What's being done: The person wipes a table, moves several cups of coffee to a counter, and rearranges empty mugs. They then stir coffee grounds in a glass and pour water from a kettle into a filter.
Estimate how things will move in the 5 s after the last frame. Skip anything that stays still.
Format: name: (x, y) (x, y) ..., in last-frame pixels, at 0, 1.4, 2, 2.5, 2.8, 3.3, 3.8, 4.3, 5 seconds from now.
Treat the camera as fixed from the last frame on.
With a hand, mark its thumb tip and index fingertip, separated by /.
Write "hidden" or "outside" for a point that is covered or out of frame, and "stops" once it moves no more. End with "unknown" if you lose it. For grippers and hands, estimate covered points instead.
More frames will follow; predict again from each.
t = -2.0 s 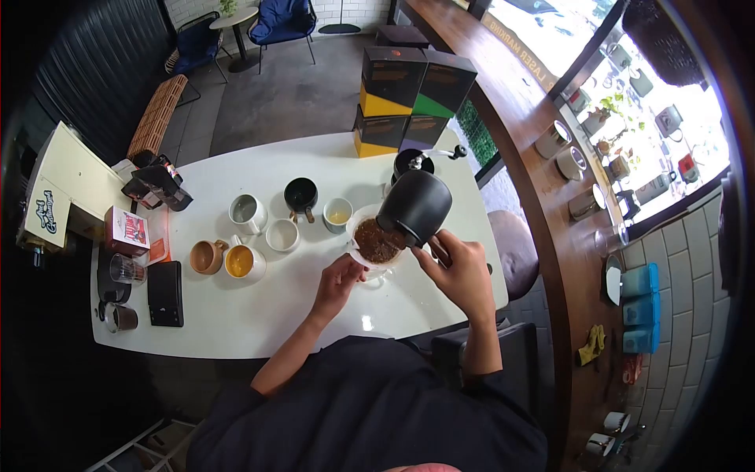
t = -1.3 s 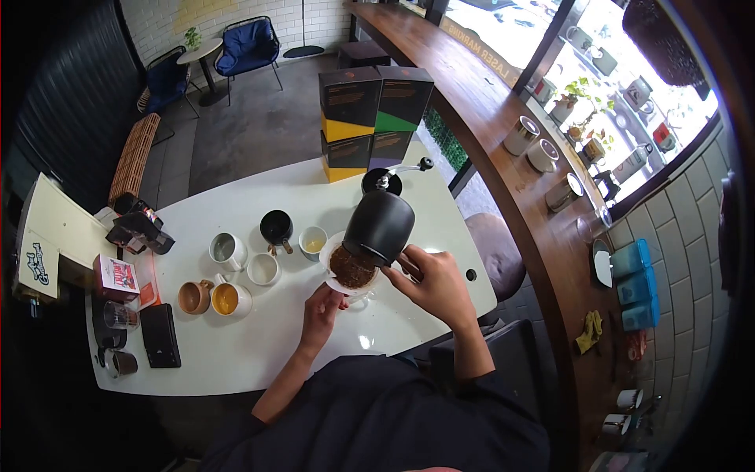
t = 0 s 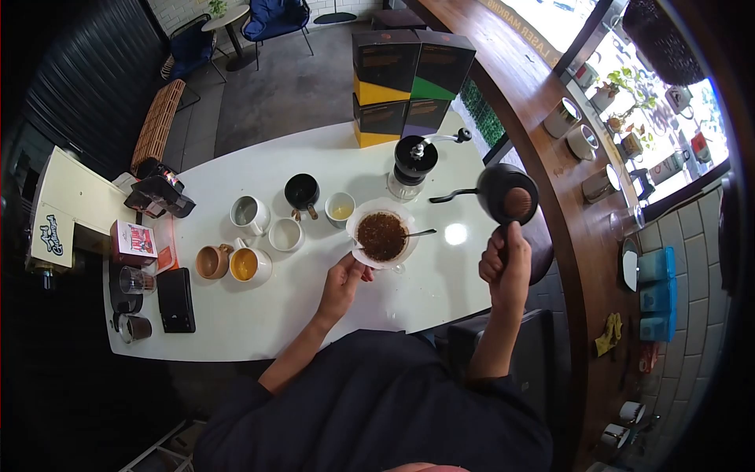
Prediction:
black gooseneck kettle: (507, 195) (468, 232) (462, 237) (454, 240) (450, 241) (457, 240) stops
metal spoon: (419, 234) (419, 234) (419, 234) (419, 234) (419, 234) (419, 234) (419, 230) (385, 242) (392, 247)
left hand: (362, 261)/(373, 260) (370, 267)/(379, 267) (371, 265)/(379, 274) (370, 264)/(376, 276) (370, 264)/(376, 277) (369, 264)/(377, 274) (371, 266)/(373, 276) (370, 263)/(377, 272) (370, 263)/(378, 270)
right hand: (516, 222)/(499, 245) (478, 241)/(467, 260) (474, 246)/(462, 264) unknown

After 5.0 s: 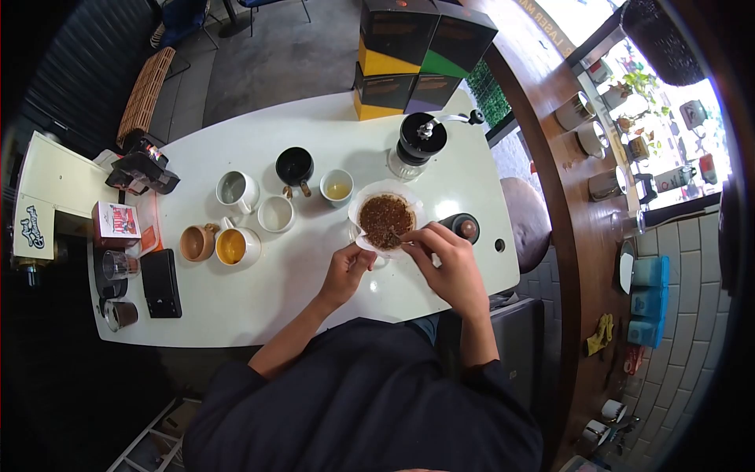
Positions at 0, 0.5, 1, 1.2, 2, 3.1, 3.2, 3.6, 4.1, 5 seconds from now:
metal spoon: (398, 240) (390, 228) (389, 227) (391, 223) (387, 220) (388, 221) (388, 222) (387, 221) (390, 223) (395, 229)
right hand: (408, 249)/(408, 239) (402, 235)/(397, 229) (402, 236)/(399, 232) (405, 231)/(402, 227) (401, 228)/(399, 224) (398, 229)/(398, 226) (400, 228)/(398, 224) (401, 228)/(399, 224) (403, 230)/(400, 227) (410, 238)/(404, 232)

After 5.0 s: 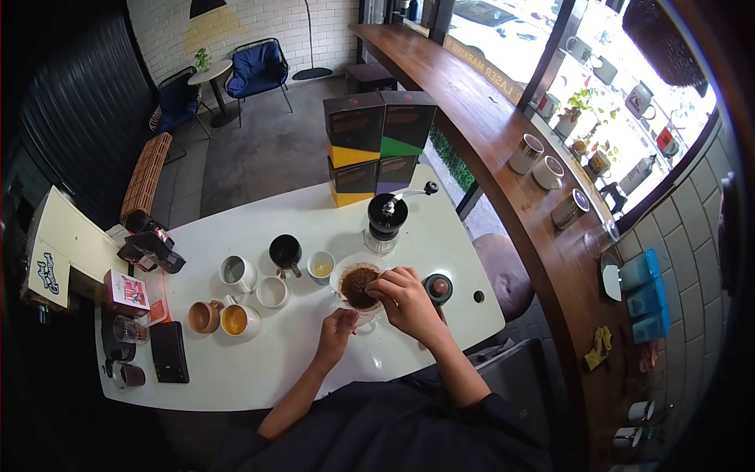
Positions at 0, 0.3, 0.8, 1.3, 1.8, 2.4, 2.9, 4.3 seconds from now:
right hand: (378, 296)/(372, 292) (379, 298)/(374, 295) (377, 298)/(373, 295) (385, 294)/(380, 291) (389, 289)/(382, 288) (390, 284)/(383, 285) (387, 284)/(382, 284) (387, 292)/(380, 289)

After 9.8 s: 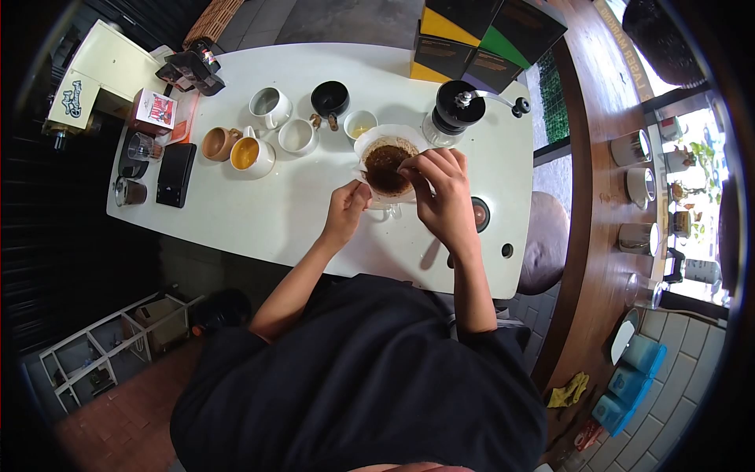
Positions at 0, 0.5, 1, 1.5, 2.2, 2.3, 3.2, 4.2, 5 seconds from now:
metal spoon: (399, 170) (399, 168) (401, 162) (417, 163) (426, 159) (427, 159) (424, 164) (418, 158) (428, 152)
right hand: (410, 176)/(406, 172) (410, 177)/(409, 172) (410, 173)/(408, 165) (427, 156)/(427, 159) (456, 148)/(449, 151) (449, 153)/(447, 152) (445, 148)/(437, 154) (430, 156)/(429, 153) (464, 135)/(448, 143)

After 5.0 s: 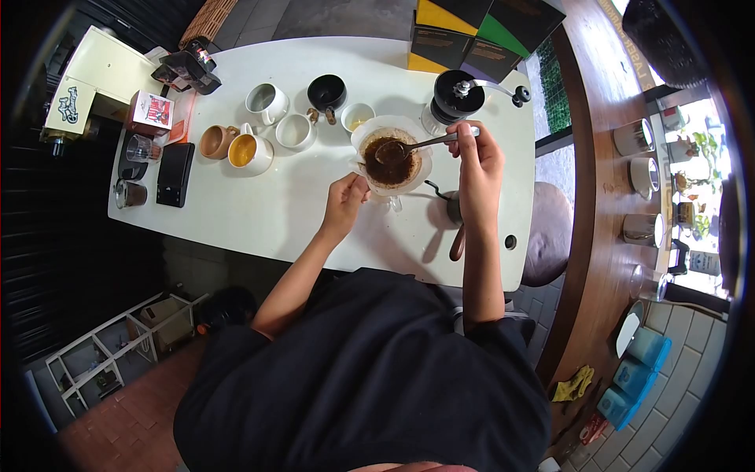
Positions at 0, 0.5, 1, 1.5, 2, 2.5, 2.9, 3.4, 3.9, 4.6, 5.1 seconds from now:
metal spoon: (426, 143) (406, 156) (391, 158) (393, 161) (393, 160) (394, 156) stops
right hand: (462, 125)/(446, 134) (421, 156)/(418, 152) (403, 169)/(397, 161) (403, 173)/(397, 161) (405, 173)/(399, 161) (405, 170)/(401, 159) (407, 168)/(404, 158) stops

